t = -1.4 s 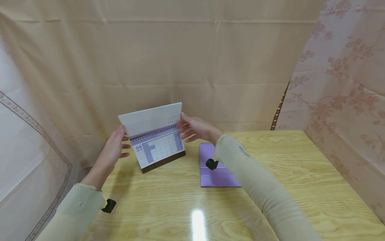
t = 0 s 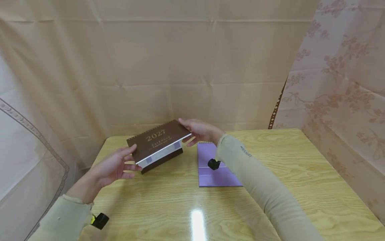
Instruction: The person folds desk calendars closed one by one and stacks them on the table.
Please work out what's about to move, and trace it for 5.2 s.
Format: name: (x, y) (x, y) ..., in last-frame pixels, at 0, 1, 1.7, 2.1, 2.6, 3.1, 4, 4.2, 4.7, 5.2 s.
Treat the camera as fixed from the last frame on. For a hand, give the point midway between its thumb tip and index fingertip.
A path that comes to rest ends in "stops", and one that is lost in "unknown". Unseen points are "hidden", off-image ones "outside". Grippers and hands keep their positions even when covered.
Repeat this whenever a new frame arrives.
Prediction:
left hand: (139, 147) (143, 157) (147, 161) (145, 162) (144, 167) (142, 168) (143, 171) (142, 166) (142, 168) (138, 167)
right hand: (178, 125) (180, 139) (179, 142) (177, 141) (177, 139) (178, 139) (179, 139) (178, 140) (179, 142) (179, 138)

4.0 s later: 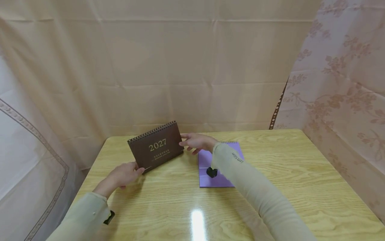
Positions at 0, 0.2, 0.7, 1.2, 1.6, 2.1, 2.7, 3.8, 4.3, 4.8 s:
left hand: (143, 171) (143, 166) (143, 168) (138, 167) (140, 165) (142, 162) stops

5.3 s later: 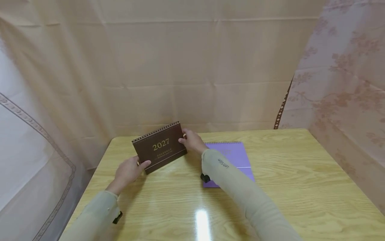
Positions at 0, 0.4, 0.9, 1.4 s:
brown 2027 desk calendar: (161, 147) (161, 147) (161, 143) (170, 139)
left hand: (147, 163) (147, 163) (145, 160) (154, 155)
right hand: (180, 136) (180, 136) (181, 133) (192, 132)

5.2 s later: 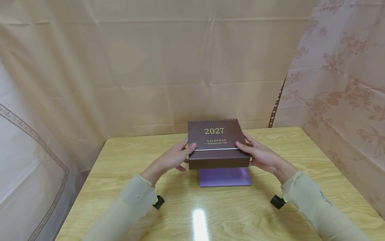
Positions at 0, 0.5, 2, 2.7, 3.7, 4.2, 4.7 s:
brown 2027 desk calendar: (217, 143) (218, 145) (220, 150) (220, 153) (222, 156) (222, 160) (223, 162)
left hand: (196, 139) (198, 140) (199, 144) (200, 148) (201, 151) (202, 155) (204, 159)
right hand: (238, 136) (238, 137) (239, 142) (239, 145) (239, 147) (240, 152) (240, 154)

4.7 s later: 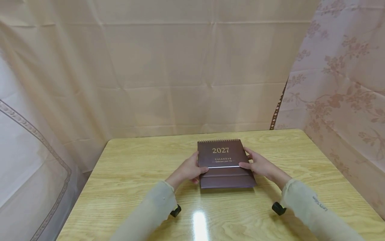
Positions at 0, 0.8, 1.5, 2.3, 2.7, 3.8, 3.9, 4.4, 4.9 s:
left hand: (205, 160) (209, 163) (206, 162) (206, 165) (207, 166) (210, 172) stops
right hand: (241, 155) (241, 155) (238, 158) (237, 161) (237, 163) (237, 167) stops

